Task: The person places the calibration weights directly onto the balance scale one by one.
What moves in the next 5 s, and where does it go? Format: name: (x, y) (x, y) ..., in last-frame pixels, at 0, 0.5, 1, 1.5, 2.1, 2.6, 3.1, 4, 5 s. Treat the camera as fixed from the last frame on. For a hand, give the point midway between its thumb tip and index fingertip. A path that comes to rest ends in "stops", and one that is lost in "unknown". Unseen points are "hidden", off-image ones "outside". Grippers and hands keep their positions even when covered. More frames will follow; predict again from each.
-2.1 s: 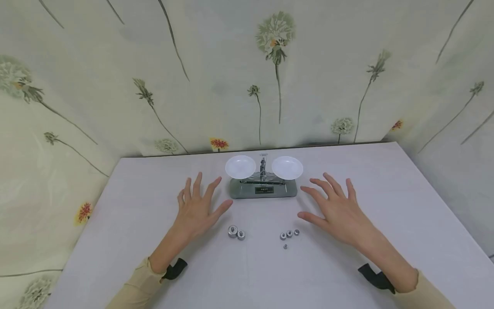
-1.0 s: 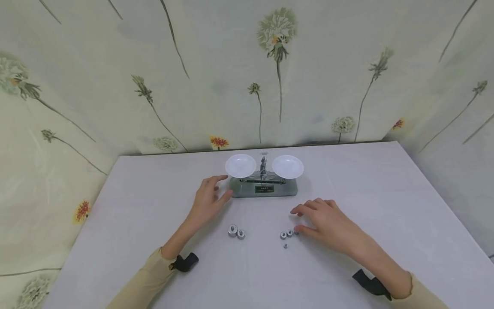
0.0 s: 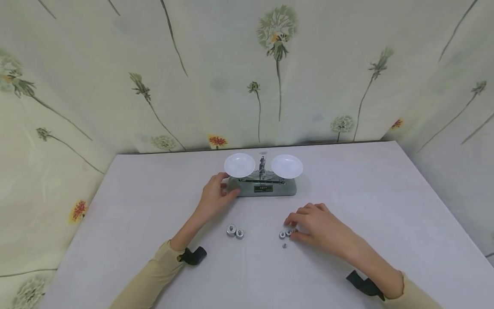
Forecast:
small silver calibration weight: (289, 233) (289, 233) (289, 233) (289, 231) (292, 225) (292, 218) (292, 206) (291, 194) (289, 175)
right hand: (297, 229) (296, 231) (295, 232) (296, 231) (298, 227) (297, 220) (297, 209) (296, 198) (295, 178)

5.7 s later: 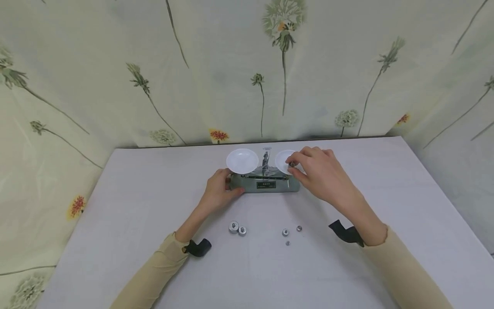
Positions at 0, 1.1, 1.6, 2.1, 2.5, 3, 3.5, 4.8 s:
right hand: (298, 168) (296, 167) (296, 166) (298, 165) (299, 168) (299, 175) (297, 186) (294, 214)

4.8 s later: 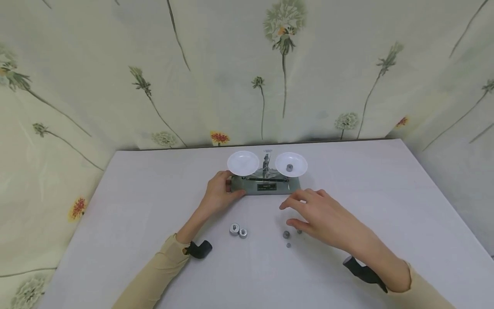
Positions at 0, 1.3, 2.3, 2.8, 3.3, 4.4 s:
small silver calibration weight: (286, 234) (286, 234) (285, 235) (285, 234) (287, 229) (289, 219)
right hand: (295, 215) (294, 232) (293, 235) (293, 235) (295, 230) (297, 221)

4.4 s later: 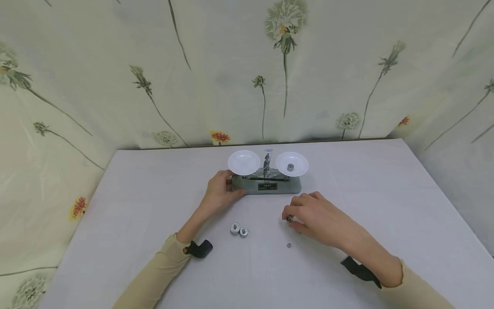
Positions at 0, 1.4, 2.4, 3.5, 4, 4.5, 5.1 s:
small silver calibration weight: (289, 219) (299, 181) (300, 169) stops
right hand: (297, 221) (306, 186) (307, 173) (306, 169) (307, 170) (308, 170) (310, 180)

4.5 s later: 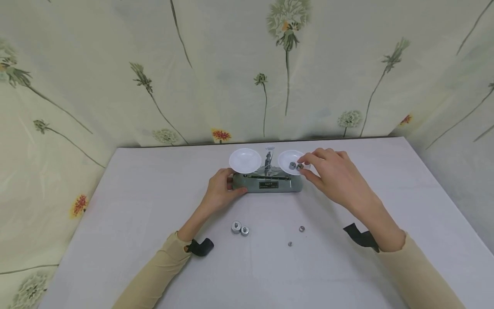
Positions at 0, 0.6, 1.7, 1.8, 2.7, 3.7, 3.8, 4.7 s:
right hand: (310, 169) (311, 179) (309, 200) (309, 202) (309, 215) (306, 226) stops

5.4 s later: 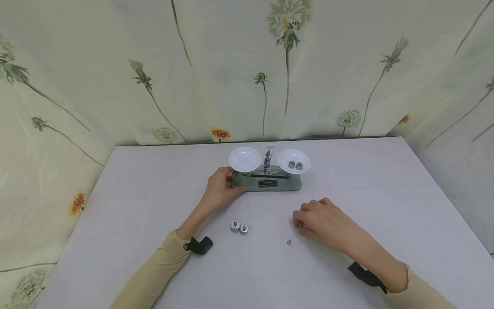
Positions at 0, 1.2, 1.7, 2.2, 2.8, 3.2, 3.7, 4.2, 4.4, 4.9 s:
smaller silver calibration weight: (300, 226) (296, 210) (296, 206) (297, 197) (298, 193) (298, 188) (297, 181) (298, 176) (298, 175) (297, 171)
right hand: (308, 227) (303, 213) (303, 209) (304, 202) (305, 197) (304, 192) (304, 185) (304, 182) (304, 180) (303, 176)

